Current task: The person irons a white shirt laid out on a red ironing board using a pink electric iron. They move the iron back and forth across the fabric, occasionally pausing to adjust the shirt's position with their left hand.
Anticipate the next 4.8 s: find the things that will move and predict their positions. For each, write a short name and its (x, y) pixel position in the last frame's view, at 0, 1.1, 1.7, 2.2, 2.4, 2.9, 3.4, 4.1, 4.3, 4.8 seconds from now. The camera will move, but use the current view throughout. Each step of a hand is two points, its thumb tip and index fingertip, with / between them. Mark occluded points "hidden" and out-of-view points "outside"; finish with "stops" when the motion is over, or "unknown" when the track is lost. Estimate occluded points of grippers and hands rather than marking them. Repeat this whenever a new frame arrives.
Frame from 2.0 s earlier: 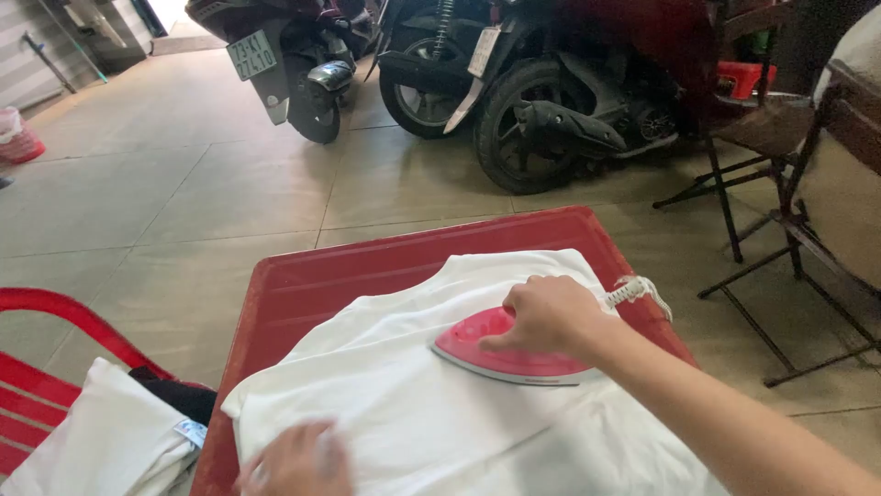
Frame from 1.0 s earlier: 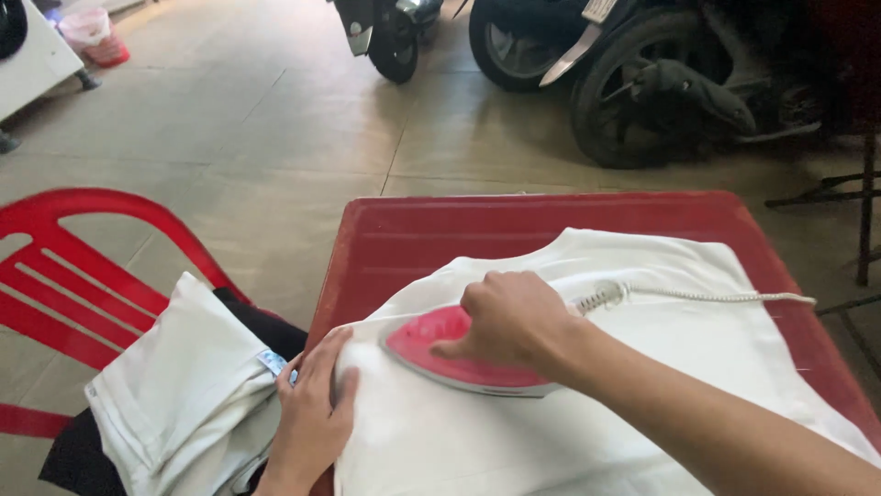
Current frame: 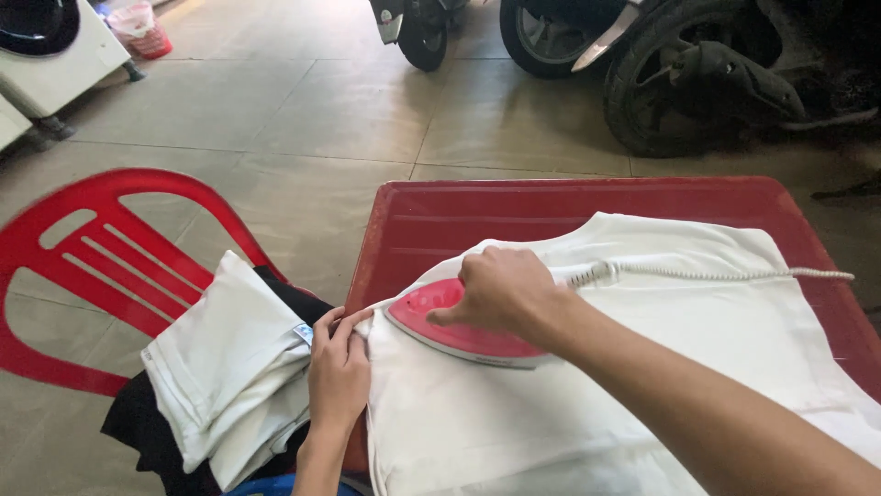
pink electric iron: (471, 327) (474, 407) (487, 457) (477, 356) (490, 337) (541, 335) (692, 352) (807, 335) (824, 338) (814, 343)
white shirt: (606, 372) (628, 381) (628, 383) (616, 375) (618, 376) (622, 384) (624, 384) (637, 385) (632, 382) (628, 380)
left hand: (351, 336)/(373, 315) (379, 319)/(372, 324) (379, 315)/(372, 322) (374, 317)/(371, 318) (367, 322)/(369, 321) (368, 323)/(384, 306) (365, 323)/(385, 301) (397, 322)/(383, 303) stops
right hand: (427, 319)/(486, 309) (433, 428)/(499, 396) outside/(500, 447) (430, 353)/(490, 338) (439, 331)/(495, 322) (490, 318)/(553, 319) (636, 325)/(718, 342) (751, 299)/(807, 292) (765, 303)/(817, 320) (751, 323)/(845, 337)

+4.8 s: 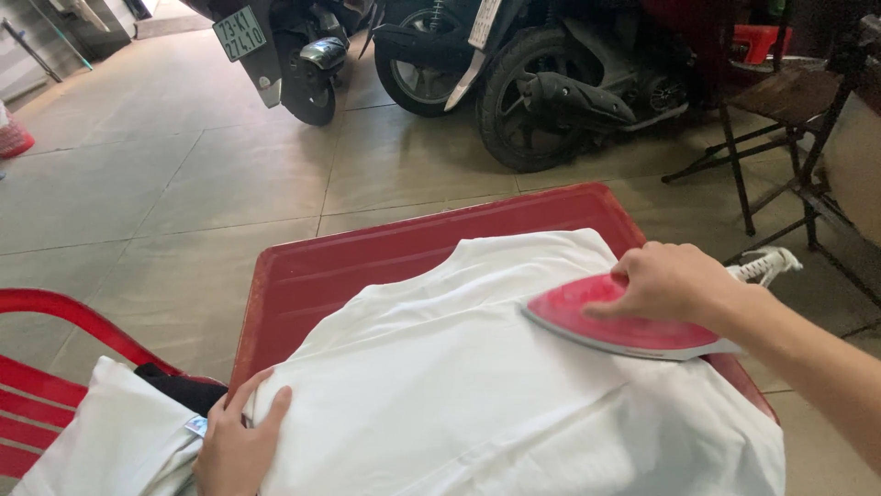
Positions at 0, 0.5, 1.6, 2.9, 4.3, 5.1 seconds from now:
pink electric iron: (624, 318) (603, 319) (480, 342) (374, 354) (619, 321) (591, 335)
white shirt: (493, 389) (491, 389) (493, 388) (474, 379) (493, 386) (491, 384)
left hand: (285, 389)/(269, 371) (282, 388)/(267, 373) (282, 392)/(272, 372) (272, 399)/(269, 374) stops
right hand: (579, 313)/(643, 308) (562, 317)/(622, 306) (450, 346)/(504, 321) (343, 360)/(393, 330) (583, 323)/(643, 305) (563, 342)/(618, 312)

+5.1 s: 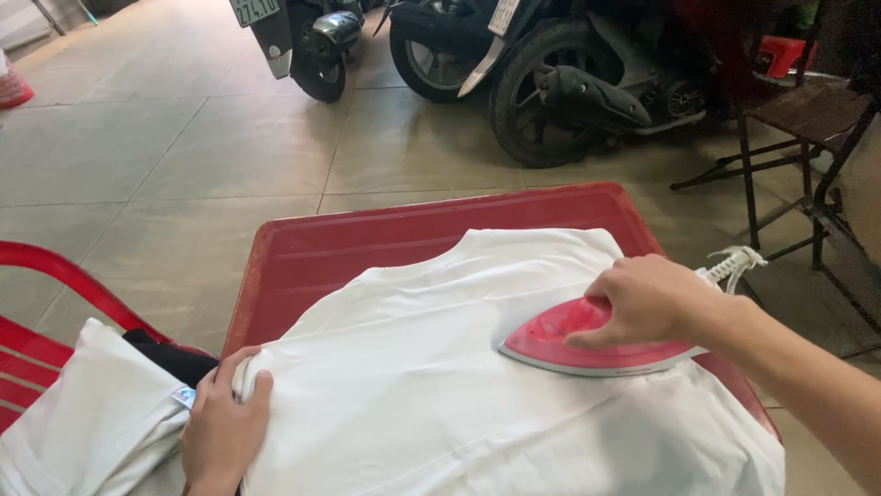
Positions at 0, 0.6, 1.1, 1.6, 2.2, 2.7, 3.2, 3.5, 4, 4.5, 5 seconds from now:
pink electric iron: (599, 336) (522, 356) (490, 369) (410, 391) (378, 391) (399, 415) (389, 468) (401, 409) (457, 400) (412, 352) (558, 334)
left hand: (260, 375)/(259, 351) (259, 377)/(258, 353) (259, 377)/(258, 353) (260, 376)/(261, 353) (261, 375)/(263, 354) (262, 374)/(263, 353) (256, 375)/(264, 353) (257, 375)/(263, 354) (259, 375)/(262, 354) (282, 373)/(261, 357) (294, 375)/(261, 357)
right hand: (569, 341)/(629, 315) (486, 357)/(549, 339) (456, 374)/(514, 356) (377, 402)/(437, 376) (336, 398)/(400, 379) (360, 436)/(422, 400) outside/(414, 454) (356, 423)/(421, 392) (417, 416)/(479, 394) (371, 354)/(429, 335) (514, 319)/(581, 333)

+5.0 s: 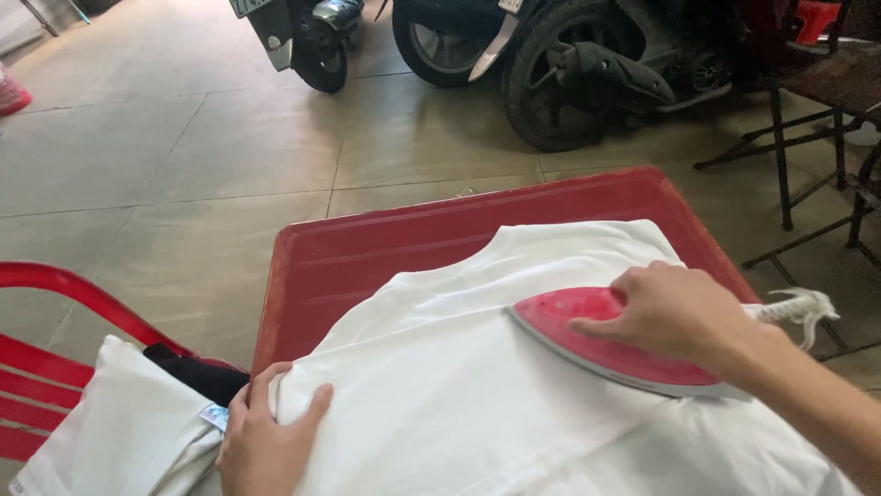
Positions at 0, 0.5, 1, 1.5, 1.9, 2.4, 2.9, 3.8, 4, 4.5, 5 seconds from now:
pink electric iron: (617, 340) (455, 381) (683, 314) (606, 318) (556, 377) (689, 327) (575, 344) (547, 372) (486, 404) (515, 424) (434, 408)
white shirt: (530, 380) (521, 381) (525, 383) (524, 385) (531, 386) (530, 386) (534, 387) (528, 385) (545, 385) stops
left hand: (325, 389)/(288, 369) (315, 392)/(279, 369) (319, 391)/(287, 371) (321, 389)/(286, 370) (317, 394)/(289, 371) (318, 394)/(288, 371) (321, 392)/(290, 371) (322, 393)/(290, 371) (323, 392)/(291, 369) (322, 393)/(295, 370) (295, 389)/(295, 369)
right hand: (565, 325)/(642, 339) (416, 390)/(476, 376) (642, 319)/(707, 302) (571, 320)/(634, 301) (524, 393)/(575, 363) (646, 329)/(705, 319) (535, 346)/(597, 327) (510, 378)/(577, 359) (448, 417)/(511, 390) (490, 455)/(545, 410) (393, 429)/(455, 395)

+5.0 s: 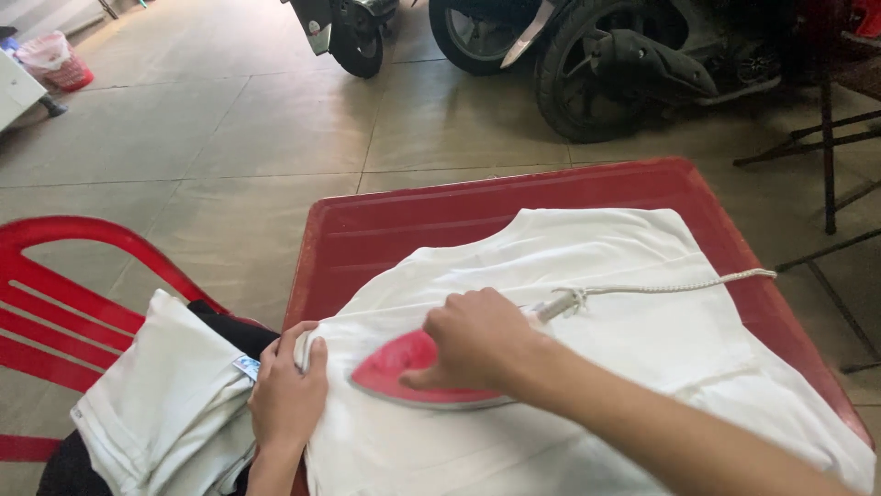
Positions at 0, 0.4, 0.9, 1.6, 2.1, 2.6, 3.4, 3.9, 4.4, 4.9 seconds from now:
pink electric iron: (439, 368) (610, 302) (609, 314) (677, 318) (678, 283) (720, 338) (707, 357) (513, 401) (495, 429) (664, 351)
white shirt: (553, 361) (551, 362) (543, 364) (535, 363) (527, 367) (539, 365) (538, 361) (555, 361) stops
left hand: (316, 344)/(318, 328) (316, 346)/(317, 329) (316, 345)/(313, 329) (316, 346)/(311, 331) (308, 348)/(298, 332) (318, 345)/(305, 336) (315, 341)/(308, 335) stops
right hand: (401, 382)/(459, 358) (557, 288)/(624, 294) (554, 292)/(627, 304) (622, 312)/(677, 322) (634, 278)/(700, 272) (676, 336)/(764, 327) (661, 359)/(738, 345) (481, 423)/(536, 386) (470, 468)/(520, 420) (630, 353)/(706, 342)

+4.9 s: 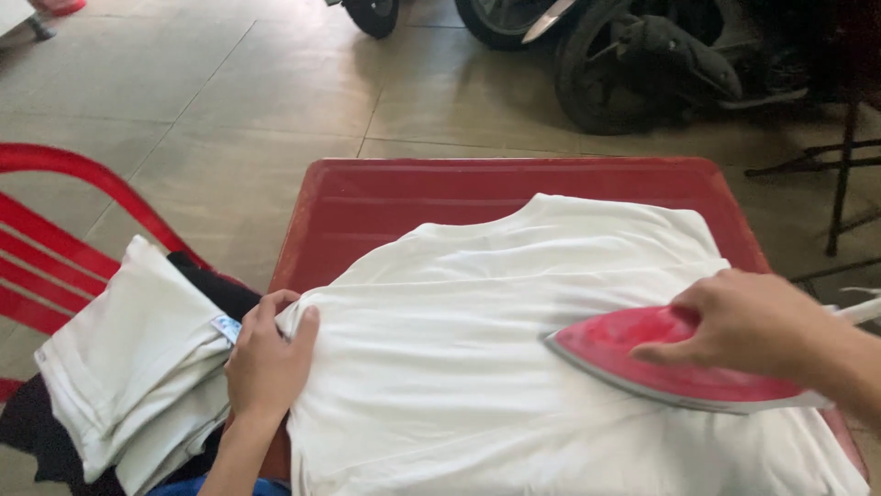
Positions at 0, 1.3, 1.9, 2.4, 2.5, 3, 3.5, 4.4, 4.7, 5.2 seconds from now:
pink electric iron: (668, 358) (686, 274) (508, 306) (409, 319) (423, 341) (582, 303) (442, 359) (407, 339) (430, 390) (422, 397)
left hand: (308, 310)/(300, 303) (310, 310)/(300, 301) (309, 312)/(301, 304) (301, 308)/(302, 303) (302, 309)/(302, 302) (301, 309)/(302, 306) (298, 307)/(299, 304) (284, 317)/(301, 309) (301, 310)/(301, 311) (301, 307)/(299, 307)
right hand: (631, 356)/(714, 354) (641, 253)/(727, 267) (477, 305)/(544, 287) (370, 324)/(434, 303) (391, 351)/(452, 330) (537, 284)/(613, 290) (395, 362)/(465, 353) (362, 340)/(426, 323) (409, 422)/(470, 380) (398, 433)/(458, 379)

